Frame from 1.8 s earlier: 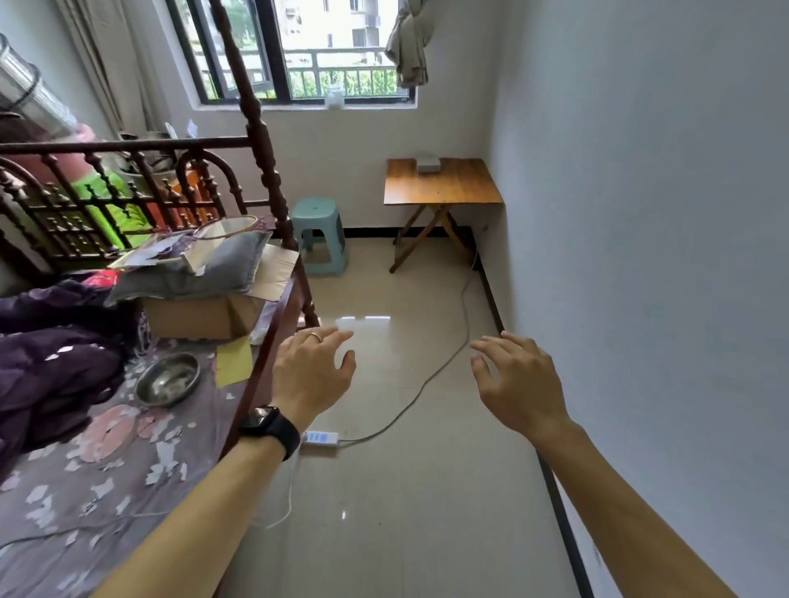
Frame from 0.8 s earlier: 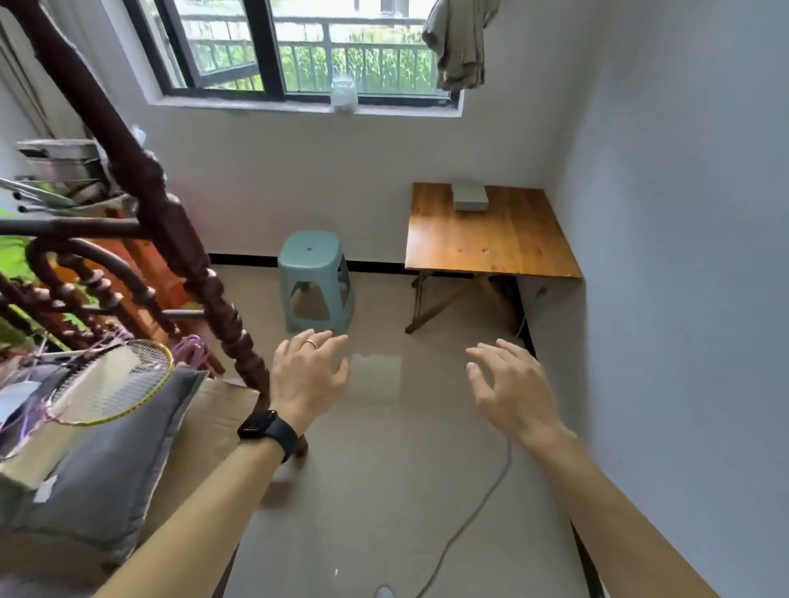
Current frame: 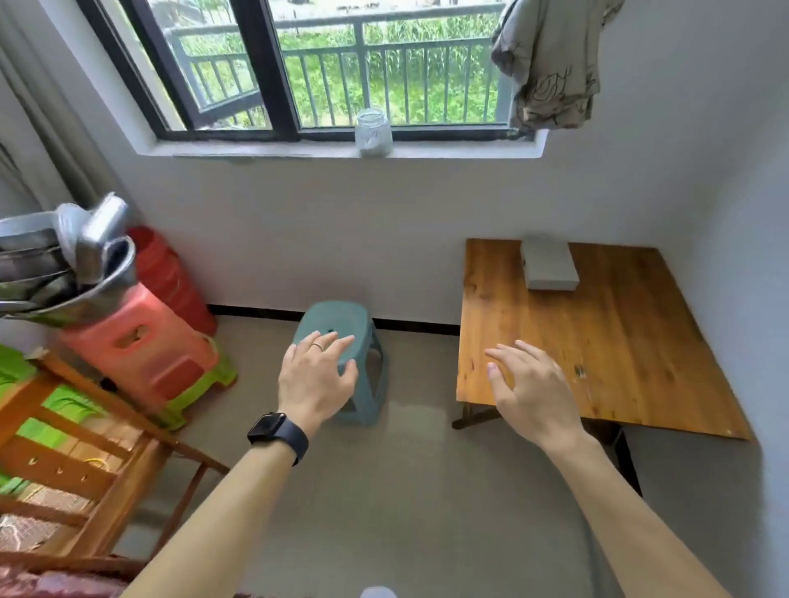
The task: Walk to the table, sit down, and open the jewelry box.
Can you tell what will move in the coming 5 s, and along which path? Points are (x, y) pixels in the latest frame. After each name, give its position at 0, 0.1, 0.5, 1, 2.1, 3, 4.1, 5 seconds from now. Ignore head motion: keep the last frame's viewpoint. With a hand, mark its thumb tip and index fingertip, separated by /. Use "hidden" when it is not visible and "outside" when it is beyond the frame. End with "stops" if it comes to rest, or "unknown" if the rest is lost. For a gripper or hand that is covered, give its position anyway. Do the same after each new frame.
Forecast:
gray jewelry box: (549, 264) (549, 264) (549, 264) (549, 264) (546, 263) (498, 291) (497, 289) (520, 280)
left hand: (351, 361)/(348, 336) (353, 327)/(350, 306) (382, 231)/(385, 219) (447, 214)/(458, 209) (532, 251)/(544, 251) (478, 283)/(496, 276) (479, 281)/(497, 277) (545, 241)/(557, 236)
right hand: (493, 365)/(489, 352) (484, 329)/(480, 319) (467, 242)/(467, 240) (495, 230)/(498, 233) (520, 272)/(538, 268) (471, 294)/(491, 296) (475, 293)/(497, 311) (491, 294)/(516, 314)

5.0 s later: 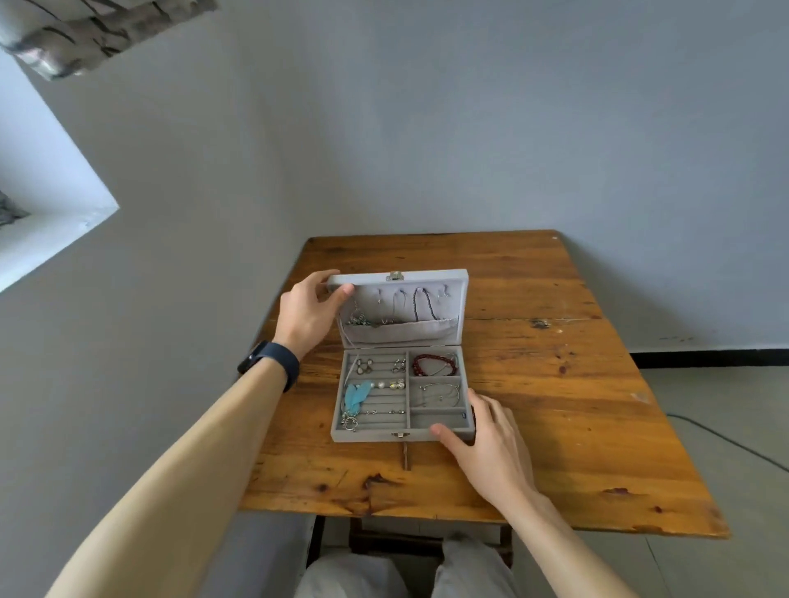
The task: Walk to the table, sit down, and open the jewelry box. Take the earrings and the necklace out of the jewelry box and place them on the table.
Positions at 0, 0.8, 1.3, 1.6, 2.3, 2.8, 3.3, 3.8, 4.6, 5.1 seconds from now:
gray jewelry box: (402, 360) (394, 335) stops
turquoise feather earring: (356, 401) (356, 401) (356, 401) (356, 401) (356, 401) (348, 382) (311, 392) (333, 470) (330, 498) (276, 504)
turquoise feather earring: (359, 316) (359, 316) (359, 316) (359, 316) (353, 294) (350, 292) (371, 317) (424, 438) (387, 485) (335, 499)
left hand: (349, 284)/(335, 270) (344, 272)/(341, 265) (361, 381)/(335, 353) (357, 386)/(334, 356) (358, 392)/(349, 387) (345, 402)/(336, 402) (314, 359)/(321, 367) (348, 402)/(358, 412) (320, 454)/(330, 442) (269, 463)/(271, 457)
right hand: (437, 421)/(471, 383) (425, 402)/(458, 374) (398, 355)/(410, 330) (366, 290)/(377, 283) (357, 268)/(358, 275) (358, 276)/(353, 278) (374, 284)/(372, 282) (414, 386)/(407, 392) (384, 441)/(371, 432) (308, 454)/(308, 449)

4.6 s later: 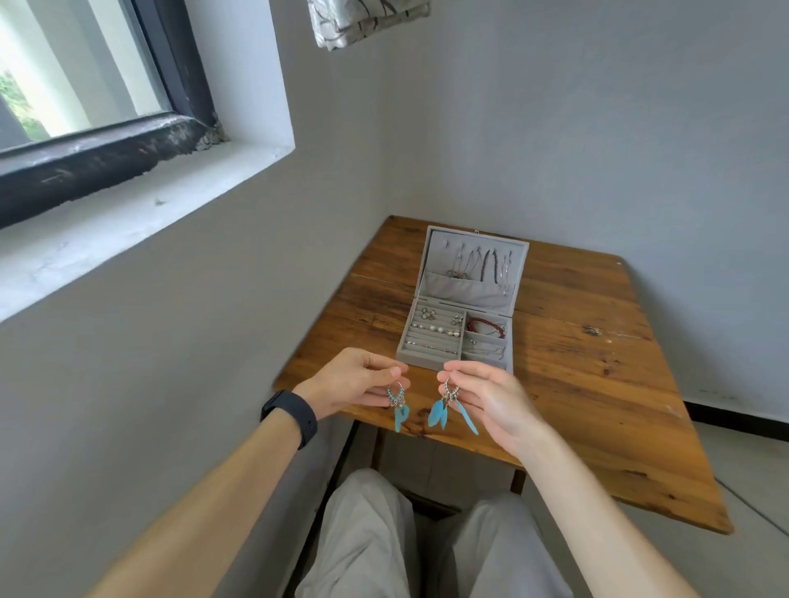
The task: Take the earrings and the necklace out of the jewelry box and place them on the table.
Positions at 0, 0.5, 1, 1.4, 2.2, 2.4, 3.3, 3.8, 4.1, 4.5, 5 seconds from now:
turquoise feather earring: (399, 408) (355, 403) (318, 405) (307, 428) (324, 395) (332, 384) (340, 373) (338, 370) stops
turquoise feather earring: (449, 408) (409, 405) (343, 412) (323, 417) (342, 392) (348, 385) (350, 373) (352, 370) (356, 364) stops
left hand: (400, 371)/(408, 366) (358, 369)/(357, 368) (334, 374)/(332, 375) (320, 401)/(320, 401) (346, 352)/(344, 353) (348, 342)/(348, 343) (336, 354)/(339, 341) (331, 355)/(338, 339) (331, 356)/(338, 337) (371, 359)/(374, 330) (445, 335)/(454, 296)
right hand: (453, 375)/(443, 366) (395, 366)/(394, 364) (335, 379)/(340, 377) (326, 388)/(329, 387) (349, 352)/(350, 353) (355, 345)/(355, 346) (353, 355)/(359, 344) (356, 358)/(360, 344) (367, 363)/(365, 343) (433, 373)/(429, 353) (506, 345)/(504, 319)

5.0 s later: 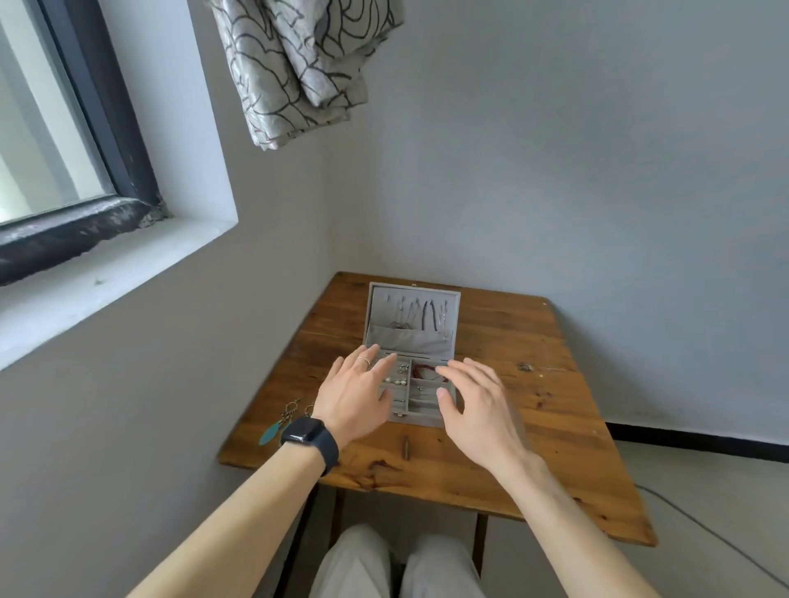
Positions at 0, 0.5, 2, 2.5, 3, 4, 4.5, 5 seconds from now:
silver pendant necklace: (399, 312) (399, 312) (400, 304) (401, 285) (403, 308) (415, 420) (426, 439) (458, 444)
left hand: (388, 384)/(394, 346) (381, 323)/(385, 293) (374, 305)/(371, 274) (401, 270)/(401, 250) (414, 236)/(419, 236) (386, 350)/(389, 353) (399, 356)/(402, 358) (423, 359)/(425, 362)
right hand: (441, 387)/(438, 364) (426, 329)/(425, 317) (405, 273)/(406, 277) (405, 257)/(404, 260) (413, 231)/(417, 236) (448, 477)/(435, 477) (461, 507)/(448, 487) (496, 507)/(493, 490)

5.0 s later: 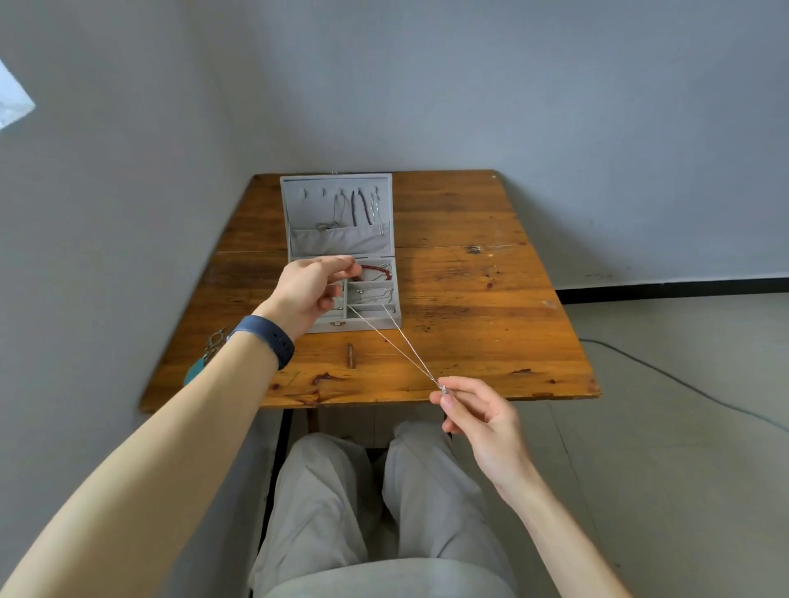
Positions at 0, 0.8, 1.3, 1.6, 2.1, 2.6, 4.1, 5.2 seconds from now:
silver pendant necklace: (399, 345) (485, 320) (504, 316) (522, 313) (531, 322) (509, 327) (489, 330) (475, 292)
left hand: (349, 260)/(354, 264) (449, 251)/(451, 250) (471, 253)/(474, 250) (478, 259)/(486, 256) (477, 272)/(481, 272) (468, 275)/(470, 268) (478, 271)/(484, 268) (385, 314)/(387, 274)
right hand: (444, 400)/(439, 384) (533, 378)/(525, 369) (549, 375)/(545, 363) (571, 376)/(570, 367) (582, 384)/(587, 376) (551, 385)/(558, 375) (498, 387)/(505, 380) (430, 303)/(426, 288)

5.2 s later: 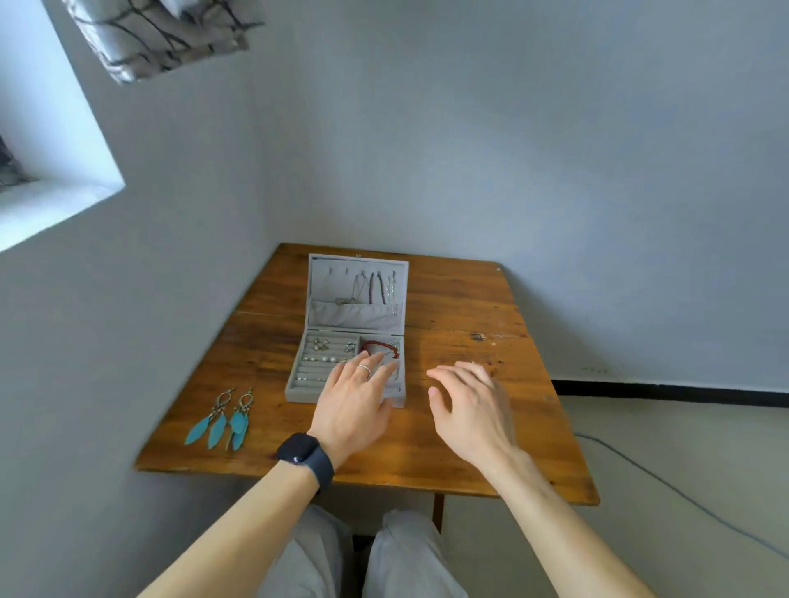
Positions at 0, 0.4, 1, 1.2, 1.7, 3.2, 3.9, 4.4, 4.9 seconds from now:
dark chain necklace: (357, 289) (357, 289) (355, 279) (348, 281) (352, 246) (376, 388) (440, 435) (504, 426) (500, 399)
left hand: (390, 392)/(395, 354) (320, 329)/(323, 298) (312, 293)/(304, 279) (309, 295)/(304, 282) (346, 253)/(330, 213) (343, 279)/(337, 299) (411, 330)/(405, 343) (483, 337)/(470, 344) (488, 327)/(476, 329)
right hand: (434, 387)/(431, 371) (381, 321)/(382, 309) (352, 281)/(355, 294) (355, 255)/(355, 264) (361, 201)/(360, 212) (409, 460)/(405, 476) (484, 539)/(482, 522) (539, 536)/(537, 518) (523, 469)/(524, 467)

